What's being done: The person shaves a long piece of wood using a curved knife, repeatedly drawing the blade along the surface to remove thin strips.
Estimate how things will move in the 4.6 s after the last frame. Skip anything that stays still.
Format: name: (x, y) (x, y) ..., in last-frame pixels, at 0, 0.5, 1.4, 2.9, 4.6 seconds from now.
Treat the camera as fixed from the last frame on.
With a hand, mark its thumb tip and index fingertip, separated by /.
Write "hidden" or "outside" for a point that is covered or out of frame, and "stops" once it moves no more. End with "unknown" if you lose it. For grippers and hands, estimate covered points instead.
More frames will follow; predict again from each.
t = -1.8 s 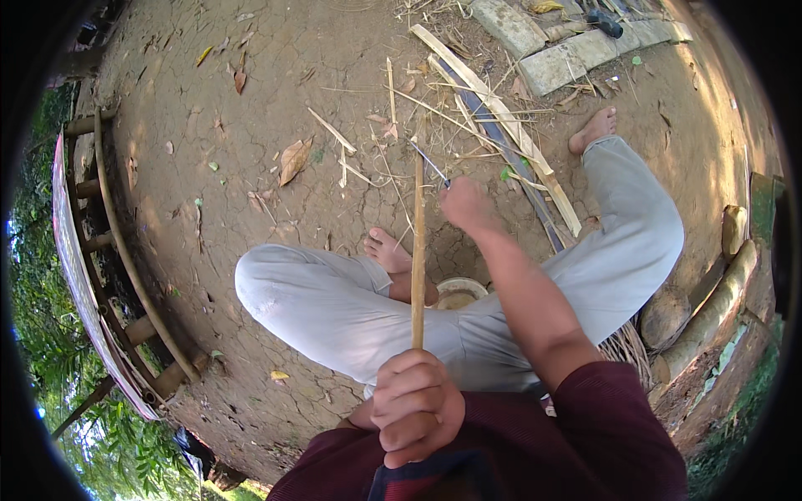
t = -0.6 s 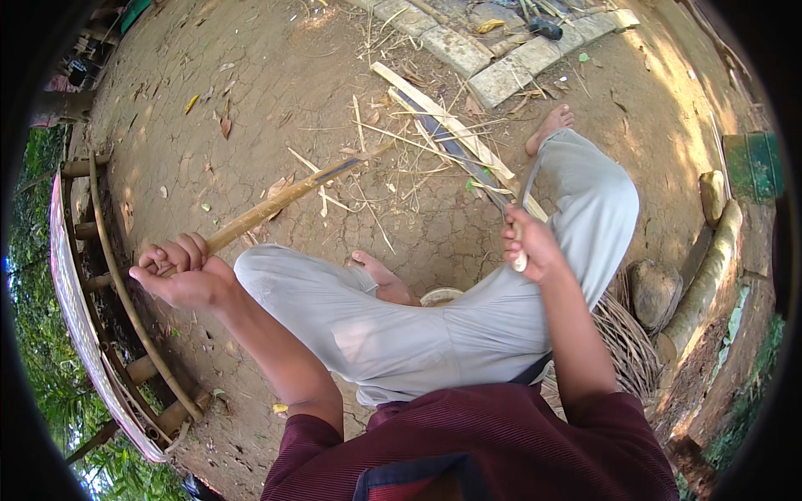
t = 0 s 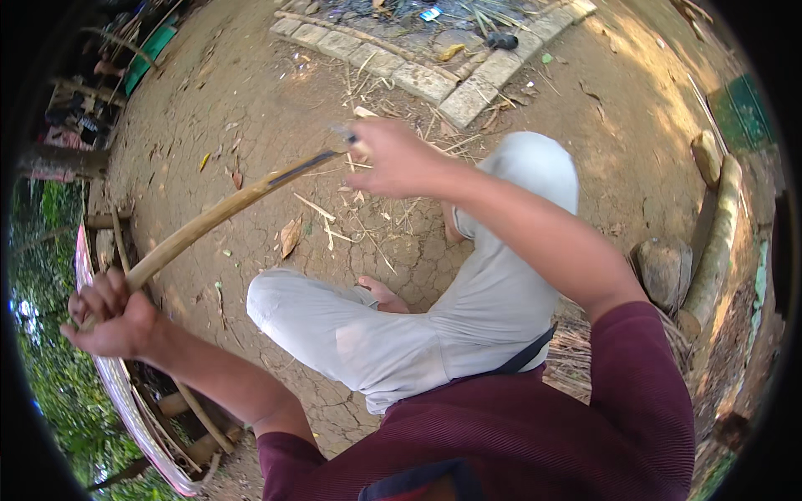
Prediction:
long flat wooden strip: (226, 209) (201, 179) (180, 85) (252, 100) (250, 120)
curved knife with pale handle: (350, 137) (172, 165) (199, 85) (276, 130) (274, 151)
left hand: (65, 326)/(86, 313) (151, 299)/(141, 301) (424, 342)/(432, 323) (270, 135)/(280, 132) (265, 155)/(282, 155)
right hand: (351, 179)/(362, 156) (208, 192)/(211, 187) (201, 124)/(204, 121) (279, 130)/(305, 127) (277, 149)/(303, 138)

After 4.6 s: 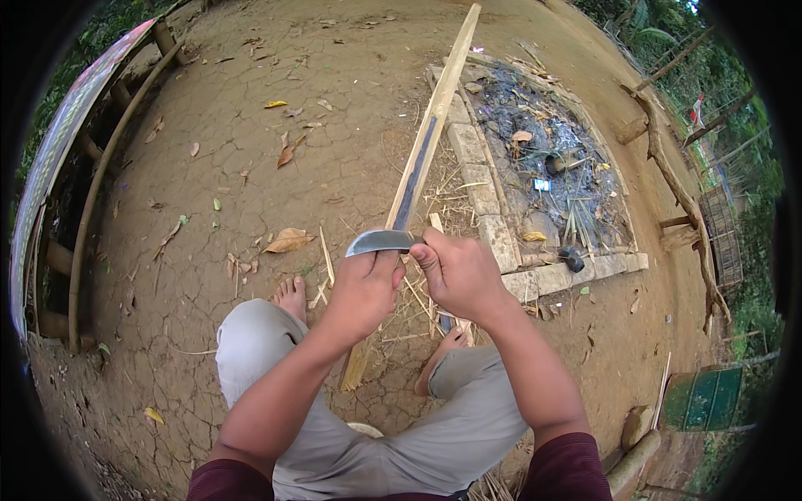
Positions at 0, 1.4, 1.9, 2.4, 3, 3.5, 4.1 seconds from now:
long flat wooden strip: (411, 185) (426, 188) (419, 182) (424, 193) (410, 155) (396, 200) (412, 281)
curved knife with pale handle: (399, 240) (403, 246) (409, 237) (428, 222) (401, 215) (398, 254) (428, 253)
left hand: (392, 239)/(401, 251) (410, 262)/(410, 270) (413, 259)/(413, 265) (425, 248)/(427, 253) (394, 214)/(406, 238) (379, 231)/(381, 255) (381, 216)/(381, 238)
right hand: (410, 250)/(432, 257) (414, 255)/(432, 269) (414, 243)/(440, 253) (427, 225)/(454, 233) (420, 253)/(428, 248) (390, 268)/(389, 286) (416, 257)/(407, 273)

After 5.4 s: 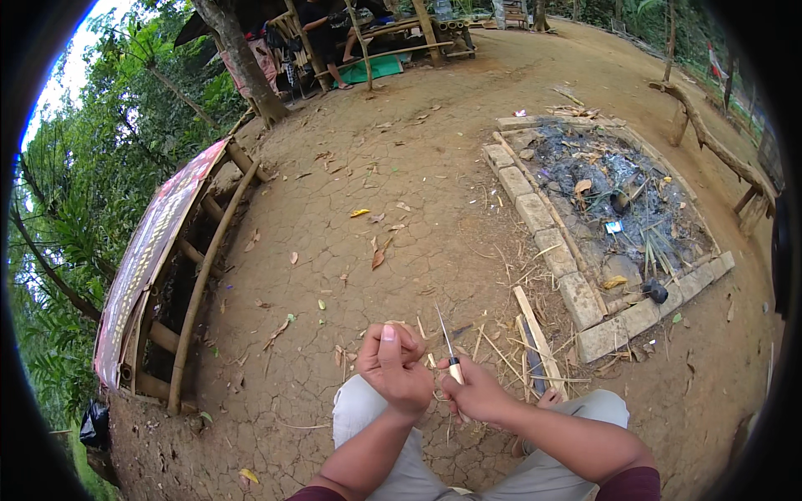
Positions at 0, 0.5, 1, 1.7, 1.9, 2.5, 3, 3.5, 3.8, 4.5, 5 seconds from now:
long flat wooden strip: (432, 347) (411, 342) (407, 343) (415, 347) (412, 348) (416, 346) (417, 346) (420, 346) (420, 351) (412, 364) (432, 365)
curved knife with pale handle: (450, 351) (430, 354) (426, 351) (429, 347) (419, 352) (427, 350) (429, 365) (434, 374) (436, 371) (448, 371) (456, 373)
left hand: (377, 331)/(401, 348) (319, 326)/(345, 322) (334, 321)/(358, 316) (350, 336)/(385, 334) (347, 334)/(385, 338) (333, 335)/(380, 346) (334, 364)/(386, 368) (327, 349)/(377, 358) (328, 350)/(372, 359) (362, 350)/(427, 355) (410, 364)/(446, 383)
right hand: (441, 375)/(440, 371) (428, 387)/(434, 378) (427, 386)/(434, 373) (435, 373)/(442, 367) (430, 372)/(437, 372) (434, 370)/(444, 376) (451, 381)/(464, 387) (441, 390)/(454, 397) (441, 389)/(455, 396) (449, 387)/(460, 396) (453, 387)/(463, 397)

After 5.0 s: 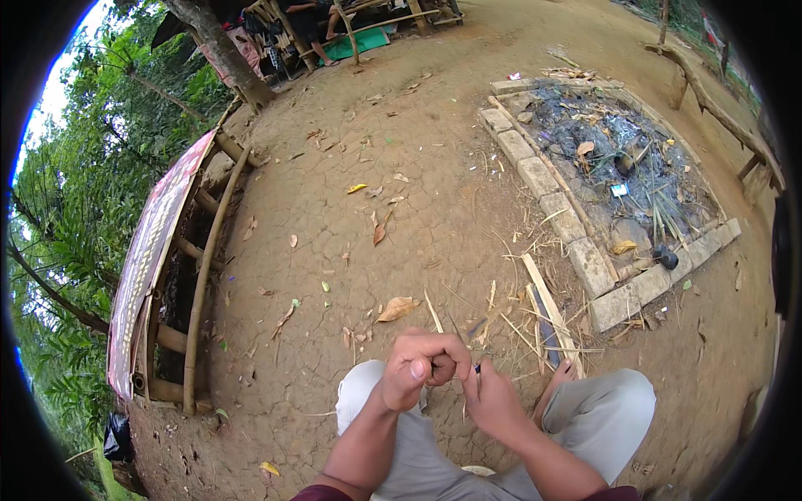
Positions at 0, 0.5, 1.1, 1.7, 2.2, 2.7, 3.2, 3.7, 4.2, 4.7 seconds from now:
long flat wooden strip: (445, 357) (431, 352) (432, 348) (446, 344) (437, 345) (437, 345) (440, 344) (456, 342) (439, 349) (439, 360)
curved knife with pale handle: (470, 356) (465, 332) (463, 329) (464, 343) (468, 353) (466, 351) (452, 345) (457, 365) (447, 354) (459, 353)
left hand: (421, 361)/(461, 373) (448, 348)/(459, 366) (439, 337)/(452, 362) (433, 333)/(443, 360) (433, 335)/(442, 361) (427, 332)/(439, 356) (400, 335)/(420, 361) (402, 347)/(419, 371) (376, 336)/(395, 353) (394, 353)/(410, 372)
right hand: (467, 370)/(478, 380) (471, 361)/(477, 372) (468, 360)/(478, 371) (464, 362)/(477, 371) (464, 361)/(480, 370) (463, 362)/(479, 369) (472, 360)/(484, 367) (461, 378)/(478, 381) (456, 361)/(471, 363) (470, 362)/(482, 369)

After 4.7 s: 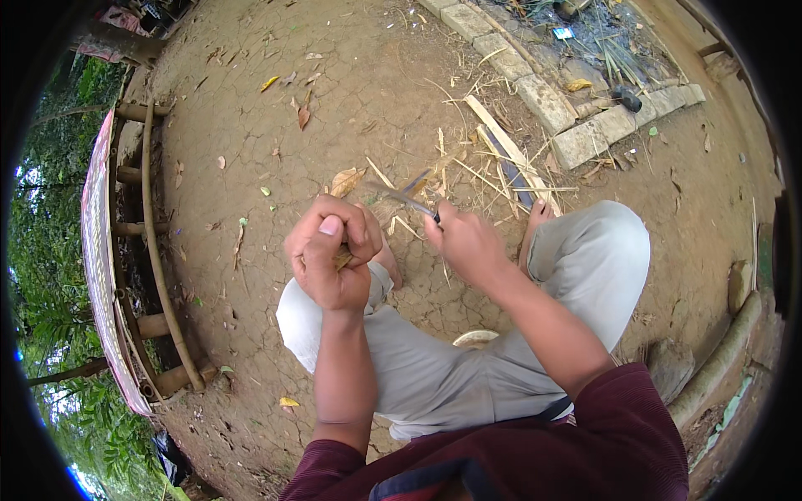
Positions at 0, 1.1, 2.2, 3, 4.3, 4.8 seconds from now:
long flat wooden strip: (388, 210) (407, 162) (369, 171) (371, 175) (405, 163) (388, 160)
curved knife with pale handle: (420, 207) (464, 174) (449, 184) (445, 181) (457, 158) (464, 167)
left hand: (326, 219)/(357, 238) (315, 238)/(341, 247) (275, 234)/(294, 242) (267, 234)/(289, 241) (305, 226)/(327, 233) (277, 218)/(292, 224)
right hand: (435, 215)/(452, 220) (465, 183)/(474, 196) (454, 193)/(465, 205) (449, 188)/(458, 199) (463, 179)/(463, 183) (460, 173)/(468, 186)

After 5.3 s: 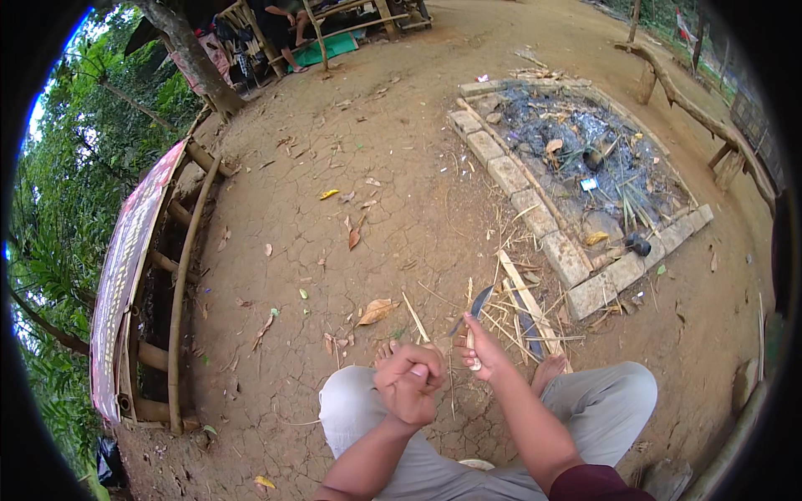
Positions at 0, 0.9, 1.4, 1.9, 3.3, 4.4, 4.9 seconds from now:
long flat wooden strip: (439, 351) (502, 226) (456, 251) (464, 259) (452, 273) (522, 265) (475, 240)
curved knife with pale handle: (475, 309) (517, 225) (478, 301) (466, 304) (487, 303) (553, 200) (555, 205)
left hand: (422, 370)/(437, 374) (483, 318)/(496, 326) (461, 305)/(465, 298) (469, 312)/(477, 322) (459, 314)/(470, 316) (495, 354)/(500, 357) (463, 339)/(469, 341)
right hand: (468, 317)/(458, 331) (507, 247)/(503, 258) (485, 316)/(498, 316) (474, 312)/(499, 309) (501, 309)/(517, 316) (558, 215)/(565, 226) (545, 209)/(552, 236)

